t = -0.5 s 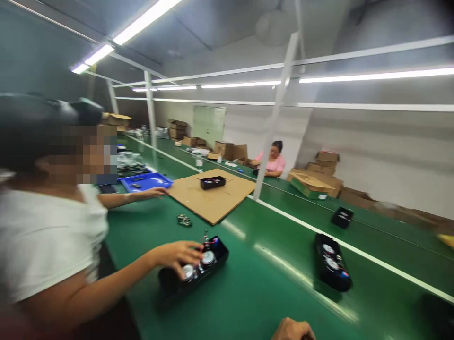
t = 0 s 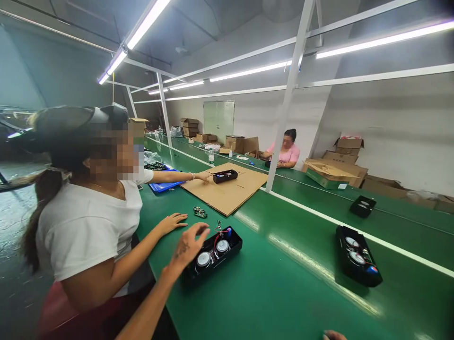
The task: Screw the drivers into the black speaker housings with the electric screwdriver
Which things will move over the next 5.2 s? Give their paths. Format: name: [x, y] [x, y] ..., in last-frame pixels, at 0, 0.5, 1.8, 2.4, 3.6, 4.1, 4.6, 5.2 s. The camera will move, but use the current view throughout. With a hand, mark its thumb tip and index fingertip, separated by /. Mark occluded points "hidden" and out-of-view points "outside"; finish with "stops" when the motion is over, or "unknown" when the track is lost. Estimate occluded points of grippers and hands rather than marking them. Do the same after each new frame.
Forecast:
black speaker housing with two drivers: [214, 255] [239, 268] outside outside outside outside outside outside
left hand: [212, 231]/[213, 232] [233, 257]/[233, 256] [290, 312]/[297, 317] outside outside/[300, 339] outside outside outside

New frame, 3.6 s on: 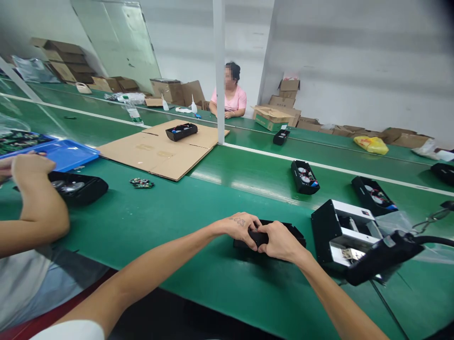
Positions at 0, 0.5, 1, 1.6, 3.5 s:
black speaker housing with two drivers: [268, 240] [267, 241] [268, 249] [274, 248] [266, 247]
black electric screwdriver: [382, 258] [382, 258] [382, 256] outside [303, 248]
left hand: [256, 252]/[254, 240] [257, 256]/[252, 247] [253, 269]/[249, 262] [257, 267]/[255, 260] [261, 266]/[265, 259]
right hand: [261, 249]/[256, 241] [261, 249]/[255, 241] [361, 250]/[382, 252] [409, 239]/[424, 253] [288, 242]/[293, 239]

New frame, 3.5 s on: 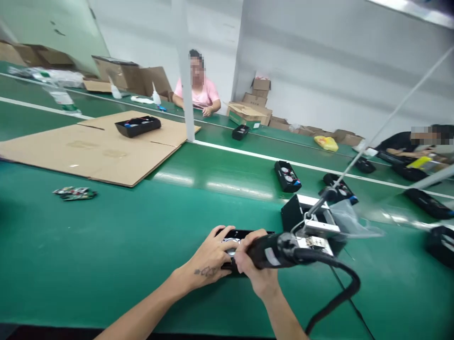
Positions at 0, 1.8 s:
black electric screwdriver: [272, 251] [304, 248]
left hand: [235, 271]/[239, 263] [232, 275]/[230, 268]
right hand: [257, 248]/[263, 243] [270, 242]/[275, 239]

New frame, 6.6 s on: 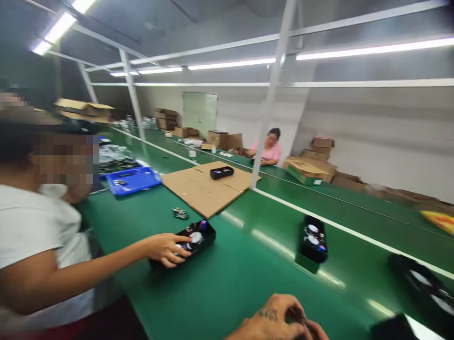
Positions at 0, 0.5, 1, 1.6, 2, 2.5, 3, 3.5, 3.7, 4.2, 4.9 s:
black speaker housing with two drivers: [186, 243] [188, 244] [204, 261] outside outside outside outside outside outside outside outside
left hand: [297, 329]/[296, 318] [193, 232]/[195, 227] [204, 253]/[204, 252] outside/[275, 336] outside outside outside outside outside outside outside/[288, 338]

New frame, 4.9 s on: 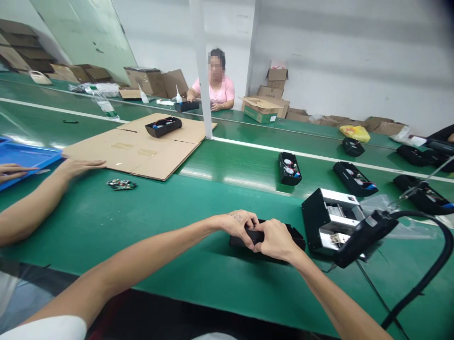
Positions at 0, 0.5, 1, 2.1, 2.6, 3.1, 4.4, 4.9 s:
black speaker housing with two drivers: [266, 240] [266, 250] [265, 249] [259, 248] [259, 247] [265, 246] [268, 247] [268, 247]
black electric screwdriver: [365, 239] [365, 239] [425, 261] [307, 237] [321, 241] [336, 245] [354, 245] [363, 251]
left hand: [255, 252]/[253, 233] [249, 270]/[246, 263] [251, 268]/[249, 262] [256, 265]/[258, 262] [256, 264]/[261, 256] [257, 265]/[258, 259] [255, 266]/[252, 260] [254, 267]/[252, 260]
right hand: [254, 247]/[253, 239] [338, 237]/[361, 228] [374, 237]/[388, 243] [267, 231]/[274, 223] unknown

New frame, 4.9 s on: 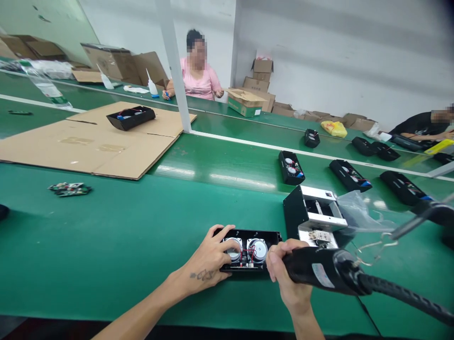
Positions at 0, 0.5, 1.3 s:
black speaker housing with two drivers: [248, 251] [248, 250] [247, 236]
black electric screwdriver: [338, 257] [348, 265] [350, 243]
left hand: [232, 274]/[230, 268] [234, 275]/[229, 267] [235, 246]/[221, 234]

